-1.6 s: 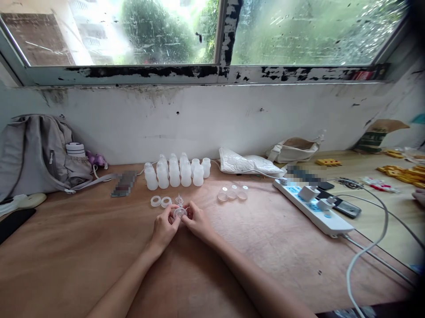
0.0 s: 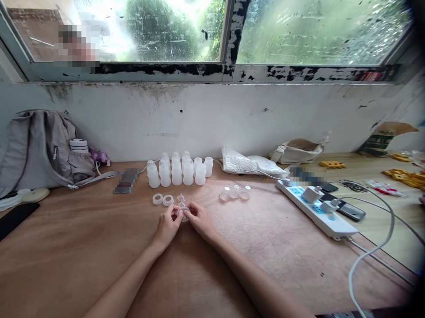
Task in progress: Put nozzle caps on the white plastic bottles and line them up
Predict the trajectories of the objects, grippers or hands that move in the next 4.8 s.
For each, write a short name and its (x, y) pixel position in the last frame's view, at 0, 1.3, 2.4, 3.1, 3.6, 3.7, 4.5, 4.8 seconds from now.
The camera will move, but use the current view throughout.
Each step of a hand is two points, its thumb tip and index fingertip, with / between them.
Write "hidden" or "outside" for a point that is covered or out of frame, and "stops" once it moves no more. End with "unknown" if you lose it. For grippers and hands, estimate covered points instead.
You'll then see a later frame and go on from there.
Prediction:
left hand: (183, 211)/(183, 212) (182, 211)/(181, 213) (182, 214)/(182, 209) (177, 206)/(180, 204) (186, 212)/(184, 209) stops
right hand: (186, 211)/(185, 214) (185, 211)/(184, 214) (187, 213)/(183, 210) (186, 206)/(183, 204) (187, 205)/(188, 210) (188, 204)/(189, 209) (197, 180)/(205, 173) (198, 180)/(205, 174)

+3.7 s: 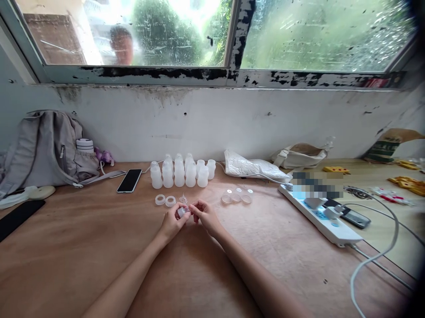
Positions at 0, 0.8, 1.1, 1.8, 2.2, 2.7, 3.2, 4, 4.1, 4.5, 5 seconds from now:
white collar ring with clear nipple: (181, 212) (184, 217) (183, 215) (176, 204) (178, 205) stops
white plastic bottle: (203, 178) (203, 176) (205, 175) (194, 207) (196, 208) stops
left hand: (190, 213)/(188, 211) (188, 217)/(188, 213) (187, 213)/(186, 211) (173, 201)/(174, 202) (175, 202)/(176, 204) (175, 203)/(176, 203) (174, 203)/(173, 199) (174, 203)/(173, 200) (175, 204)/(173, 200) (176, 204)/(174, 199) (177, 203)/(177, 198)
right hand: (191, 206)/(192, 211) (200, 182)/(207, 176) (201, 182)/(208, 177) (200, 215)/(201, 202) (202, 216)/(202, 202) (201, 216)/(203, 201) (201, 216)/(203, 202) (200, 217)/(202, 202) (200, 217)/(202, 202) (201, 216)/(203, 201) (203, 208)/(203, 210)

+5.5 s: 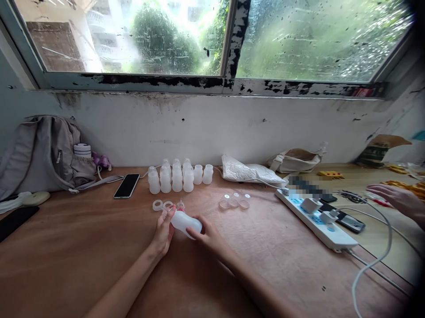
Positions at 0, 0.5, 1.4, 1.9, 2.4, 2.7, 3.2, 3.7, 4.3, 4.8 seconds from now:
white collar ring with clear nipple: (174, 216) (171, 222) (184, 203) (192, 205) (200, 211) (199, 213) (202, 223) (203, 232) (207, 213) (202, 203)
white plastic bottle: (187, 224) (183, 237) (187, 222) (183, 223) (186, 223) (185, 222) (186, 227) (186, 234) (193, 225) (195, 222)
clear dome cap: (224, 202) (224, 202) (224, 202) (224, 202) (208, 208) (207, 211) (210, 223) (208, 233) (214, 212) (204, 198)
left hand: (175, 209)/(178, 207) (178, 216)/(176, 218) (184, 215)/(190, 212) (181, 214)/(185, 214) (184, 215)/(186, 216) (184, 215)/(183, 218) (185, 218)/(183, 225) (182, 218)/(184, 231) (186, 216)/(190, 224) (190, 220)/(190, 219)
right hand: (189, 229)/(189, 222) (180, 252)/(180, 242) (199, 213)/(190, 219) (224, 202)/(226, 194) (213, 206)/(209, 200) (208, 209)/(205, 205) (207, 208)/(201, 220) (199, 220)/(199, 232) (214, 205)/(206, 211) (199, 221)/(198, 211)

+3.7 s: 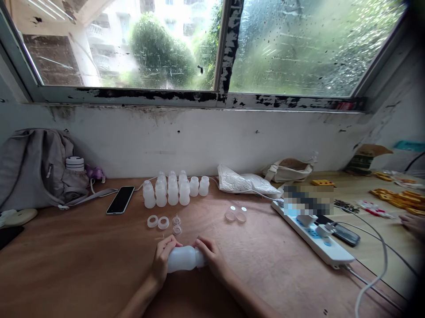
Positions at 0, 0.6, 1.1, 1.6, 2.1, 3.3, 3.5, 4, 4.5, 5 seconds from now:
white collar ring with clear nipple: (199, 257) (204, 238) (198, 225) (201, 189) (196, 186) stops
white plastic bottle: (181, 259) (189, 250) (190, 246) (199, 197) (195, 194) stops
clear dome cap: (205, 256) (210, 234) (200, 218) (201, 185) (197, 181) stops
white plastic bottle: (194, 186) (194, 186) (194, 186) (194, 186) (194, 186) (195, 180) (198, 169) (204, 201) (203, 207) (203, 206)
left hand: (178, 239)/(180, 253) (182, 237)/(186, 245) (186, 241)/(186, 239) (177, 238)/(180, 234) (171, 235)/(175, 230) (171, 235)/(176, 235) (171, 235)/(176, 236) (171, 234)/(176, 235) (164, 228)/(167, 221) (165, 226)/(167, 216)
right hand: (195, 240)/(196, 252) (210, 223)/(202, 229) (195, 241)/(194, 229) (199, 199)/(200, 191) (199, 201)/(204, 192) (199, 177)/(197, 179) (205, 166)/(202, 167) (212, 199)/(209, 198) (210, 205)/(205, 199) (206, 219)/(203, 208)

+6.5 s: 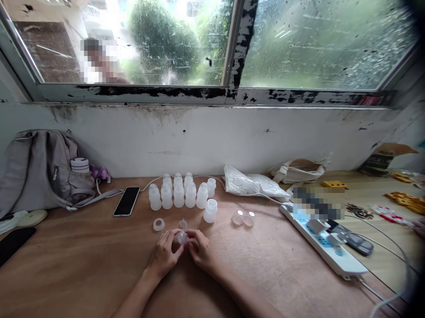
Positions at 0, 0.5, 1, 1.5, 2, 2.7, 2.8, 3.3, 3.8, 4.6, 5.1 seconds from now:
white collar ring: (180, 238) (184, 239) (186, 239) (189, 240) (185, 240) (187, 244) stops
clear silicone nipple: (183, 238) (188, 237) (188, 239) (189, 240) (185, 240) (187, 244) stops
left hand: (182, 243)/(182, 233) (183, 244)/(185, 231) (184, 246)/(187, 233) (185, 245)/(189, 232) (182, 244)/(185, 234) (185, 240)/(187, 241) stops
right hand: (192, 243)/(185, 234) (193, 239)/(192, 230) (189, 237)/(190, 232) (188, 238)/(188, 235) (188, 242)/(186, 240) (188, 238)/(189, 244) (188, 238)/(190, 245) (188, 240)/(191, 246) (189, 238)/(189, 245) (189, 239)/(186, 240) (188, 240)/(187, 243)

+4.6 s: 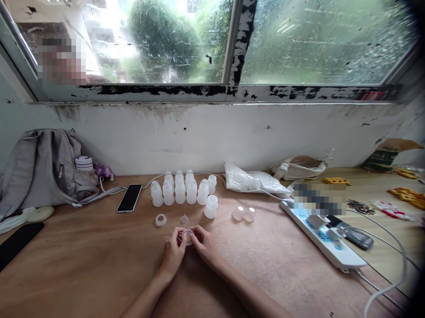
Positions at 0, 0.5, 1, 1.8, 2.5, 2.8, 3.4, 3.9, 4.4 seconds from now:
white plastic bottle: (211, 208) (211, 208) (211, 208) (211, 208) (211, 208) (211, 208) (211, 208) (211, 208) (209, 217)
white collar ring: (187, 237) (187, 239) (188, 235) (188, 238) (185, 237) (183, 240) (185, 238) (221, 195) (214, 207)
clear silicone nipple: (187, 237) (187, 239) (188, 235) (188, 238) (185, 237) (186, 237) (188, 236) (224, 193) (216, 202)
left hand: (186, 234)/(187, 235) (187, 235)/(187, 236) (188, 237)/(187, 232) (187, 237)/(187, 235) (185, 236)/(184, 235) (187, 237)/(184, 234) (190, 235)/(189, 234) (212, 217)/(203, 202) (216, 222)/(208, 211)
right hand: (190, 233)/(187, 234) (189, 234)/(188, 237) (190, 235)/(188, 233) (191, 234)/(189, 236) (189, 237)/(188, 233) (191, 232)/(189, 233) (192, 230)/(194, 235) (227, 192)/(226, 193) (219, 201)/(216, 201)

